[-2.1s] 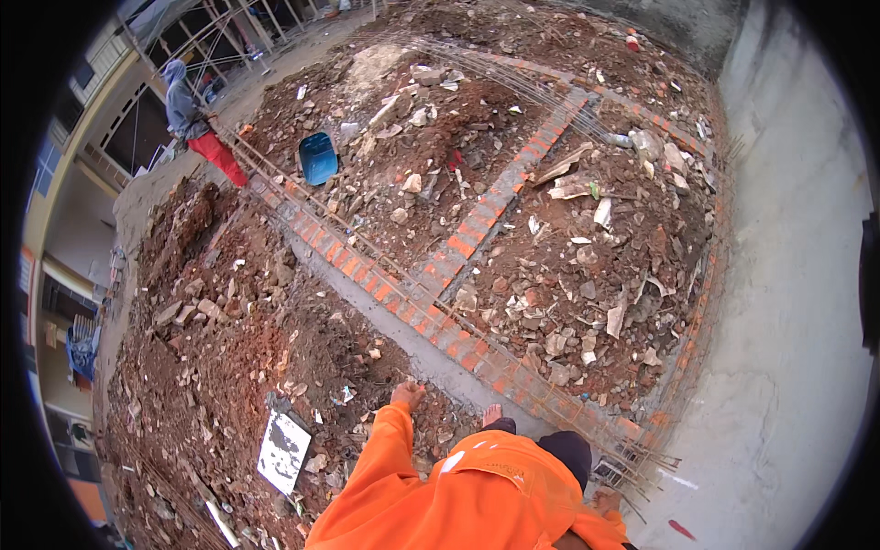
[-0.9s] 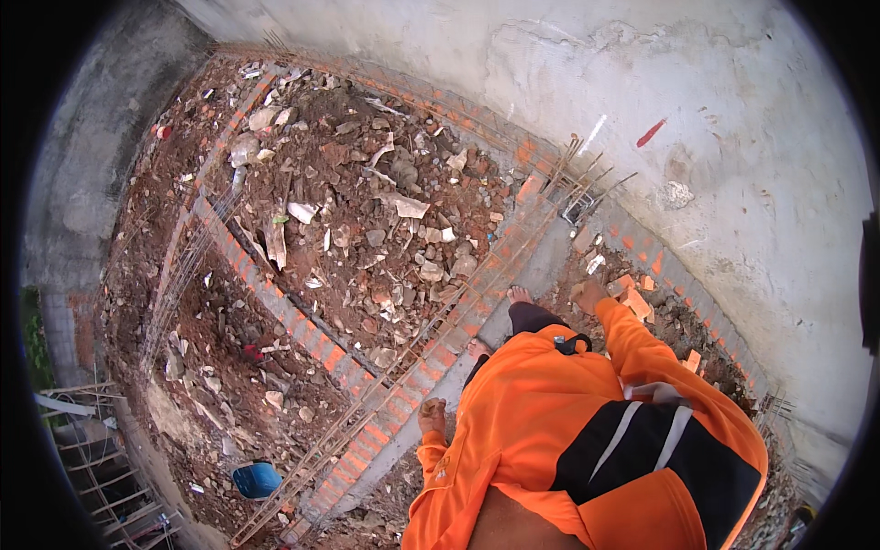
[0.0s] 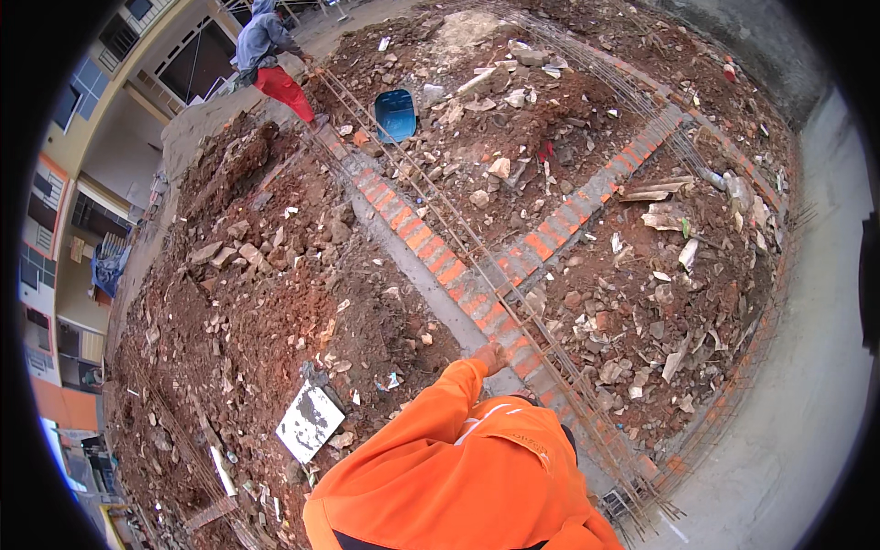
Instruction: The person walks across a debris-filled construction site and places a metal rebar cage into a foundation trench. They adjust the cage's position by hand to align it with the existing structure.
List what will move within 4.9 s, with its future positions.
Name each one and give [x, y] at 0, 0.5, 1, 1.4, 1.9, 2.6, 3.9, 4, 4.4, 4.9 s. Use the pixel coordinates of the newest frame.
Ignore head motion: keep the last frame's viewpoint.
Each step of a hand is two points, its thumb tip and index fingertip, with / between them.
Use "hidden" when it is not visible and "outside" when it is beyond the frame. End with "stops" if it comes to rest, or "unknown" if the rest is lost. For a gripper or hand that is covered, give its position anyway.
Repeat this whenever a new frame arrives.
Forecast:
left hand: [505, 365]/[499, 358] [459, 419]/[454, 418] [464, 411]/[461, 409] [512, 326]/[507, 325] [487, 325]/[486, 323] [508, 320]/[505, 317] [503, 323]/[502, 318] stops
right hand: [585, 486]/[584, 484] [619, 463]/[617, 462] [602, 476]/[603, 479] [544, 508]/[542, 514] [535, 462]/[533, 465] [518, 458]/[515, 462] [513, 467]/[508, 474] [515, 465]/[509, 471] [509, 466]/[504, 466] [512, 459]/[510, 469]

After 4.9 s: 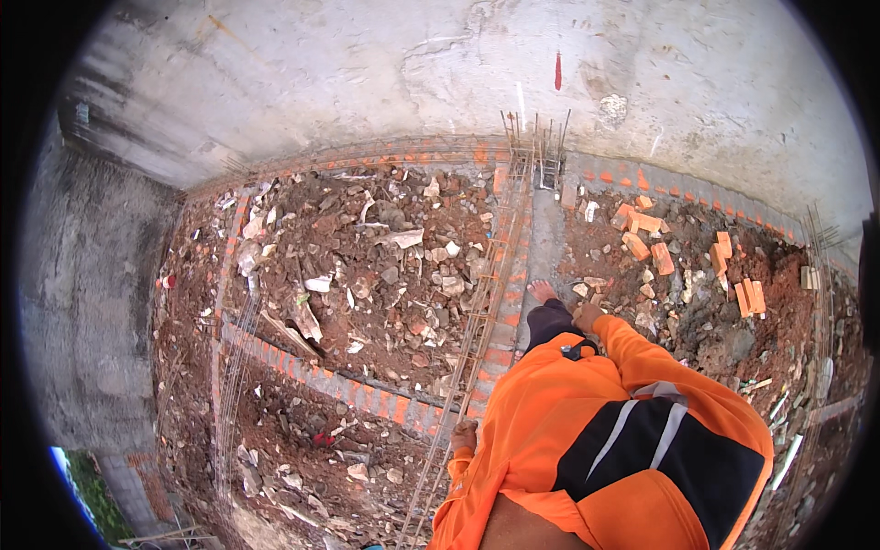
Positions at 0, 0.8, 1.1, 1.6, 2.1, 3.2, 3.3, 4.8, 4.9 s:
rebar bending tool with pipe handle: hidden hidden hidden hidden hidden hidden hidden [441, 379] [471, 351]
left hand: [475, 421]/[474, 424] [477, 420]/[475, 423] [478, 421]/[475, 424] [480, 421]/[478, 423] [480, 421]/[480, 423] outside outside [417, 338]/[433, 353] [472, 302]/[472, 319]
right hand: [571, 329]/[581, 319] [569, 322]/[578, 319] [569, 324]/[577, 319] [567, 324]/[578, 317] [569, 319]/[573, 318] [527, 251]/[525, 252] [527, 249]/[525, 251] [443, 323]/[443, 362] [459, 284]/[449, 310]

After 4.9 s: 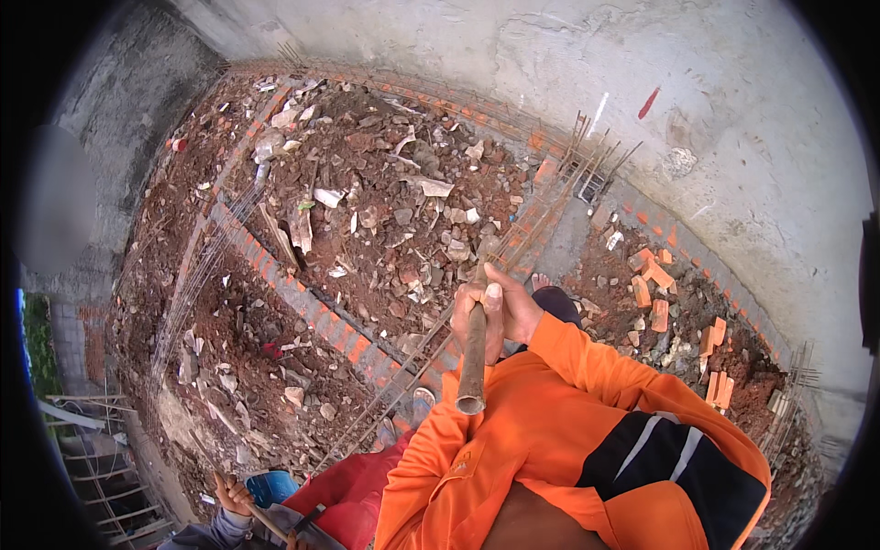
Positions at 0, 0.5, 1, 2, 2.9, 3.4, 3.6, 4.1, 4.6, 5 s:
rebar bending tool with pipe handle: [476, 337] [609, 233] [612, 196] [579, 181] [571, 187] [559, 206] [560, 213] [563, 201] [573, 180] [565, 154]
left hand: [503, 292]/[492, 308] [510, 332]/[500, 312] [460, 373]/[454, 372] [577, 143]/[572, 149] [567, 213]/[555, 199] [546, 241]/[535, 225] [546, 257]/[533, 240] [541, 236]/[536, 217] [544, 198]/[545, 187] [561, 158]/[557, 156]
right hand: [489, 264]/[469, 285] [604, 222]/[603, 223] [606, 191]/[604, 194] [572, 173]/[570, 179] [559, 198]/[565, 203] [547, 213]/[547, 228] [547, 225]/[553, 235] [546, 210]/[546, 215] [563, 182]/[556, 186] [560, 163]/[556, 164]

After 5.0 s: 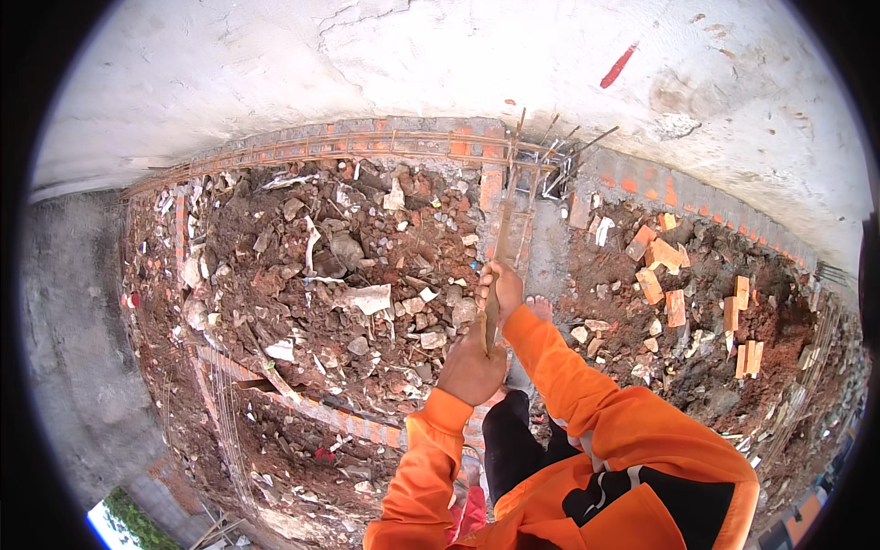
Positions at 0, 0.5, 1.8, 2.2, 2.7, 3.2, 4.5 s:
rebar bending tool with pipe handle: [496, 275] [490, 223] [480, 265] [472, 288] [477, 300] [479, 304] [539, 323]
left hand: [491, 349]/[484, 320] [484, 247]/[483, 260] [470, 327]/[465, 322] [456, 361]/[447, 339] [464, 377]/[455, 355] [464, 380]/[455, 358] [541, 407]/[527, 386]
right hand: [494, 262]/[488, 270] [484, 219]/[483, 221] [466, 264]/[464, 268] [459, 296]/[461, 300] [467, 312]/[471, 311] [466, 320]/[471, 319] [534, 343]/[536, 343]

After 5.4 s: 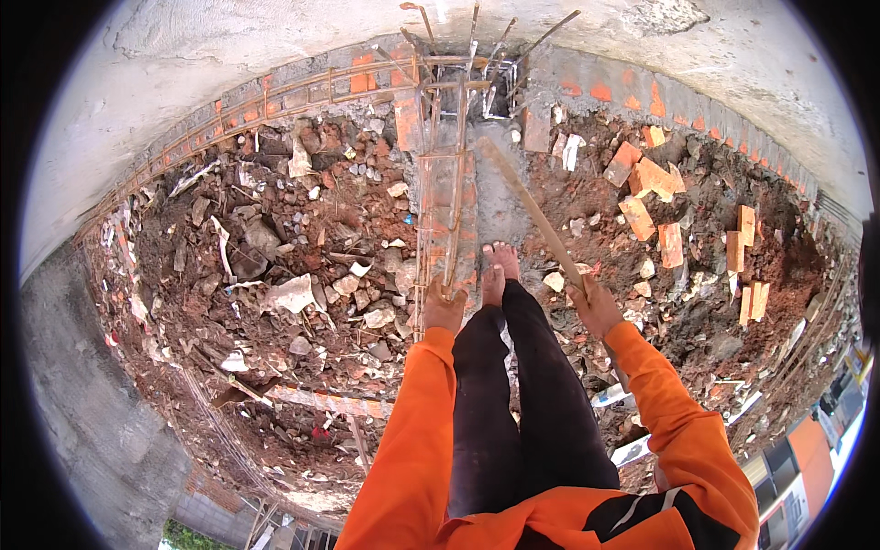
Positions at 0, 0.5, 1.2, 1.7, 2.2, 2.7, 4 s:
long rebar cage: [440, 275] [421, 231] [418, 217] [429, 212] [424, 211] [406, 211] [433, 207]
rebar bending tool with pipe handle: [564, 258] [542, 203] [583, 183] [600, 178] [594, 159] [569, 149] [547, 169]
left hand: [462, 293]/[441, 276] [463, 265]/[421, 246] [462, 245]/[417, 236] [456, 246]/[412, 234] [460, 247]/[416, 241] [463, 243]/[419, 238] [460, 250]/[414, 245]
right hand: [572, 290]/[579, 285] [550, 223]/[559, 215] [622, 225]/[629, 217] [636, 206]/[642, 205] [639, 187]/[648, 188] [600, 174]/[609, 176] [575, 182]/[584, 177]

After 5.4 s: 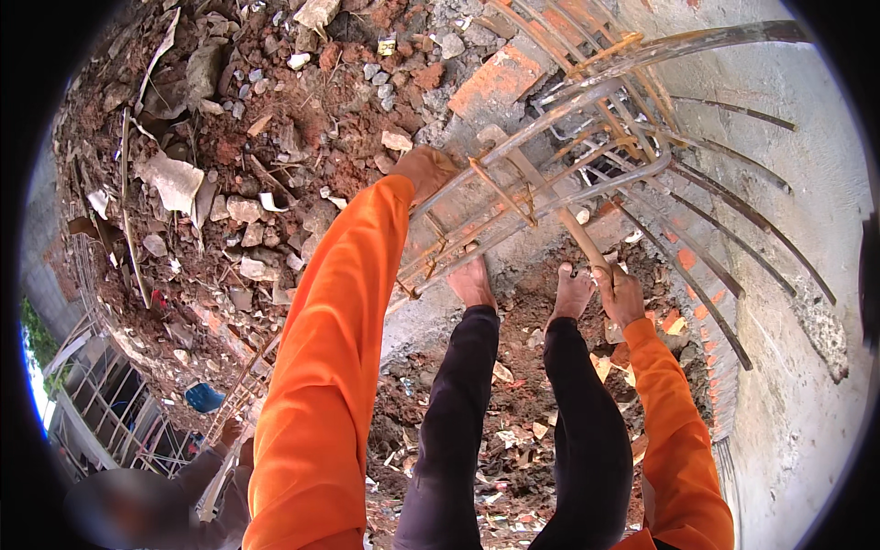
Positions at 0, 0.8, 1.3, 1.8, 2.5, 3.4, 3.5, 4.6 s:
long rebar cage: [433, 247] [429, 255] [424, 263] [425, 259] [415, 251] [445, 240] [443, 242] [455, 211]
rebar bending tool with pipe handle: [584, 241] [578, 237] [604, 255] [571, 228] [582, 240] [581, 242] [581, 237] [574, 312]
left hand: [459, 168]/[450, 176] [456, 178]/[437, 168] [449, 164]/[439, 163] [464, 160]/[446, 162] [449, 155]/[447, 164] [466, 210]/[432, 215] [473, 208]/[427, 217] [461, 257]/[412, 176]
right hand: [597, 270]/[606, 273] [592, 272]/[603, 277] [616, 298]/[620, 302] [579, 254]/[597, 258] [591, 275]/[599, 280] [584, 275]/[593, 279] [582, 271]/[592, 283] [577, 357]/[567, 376]

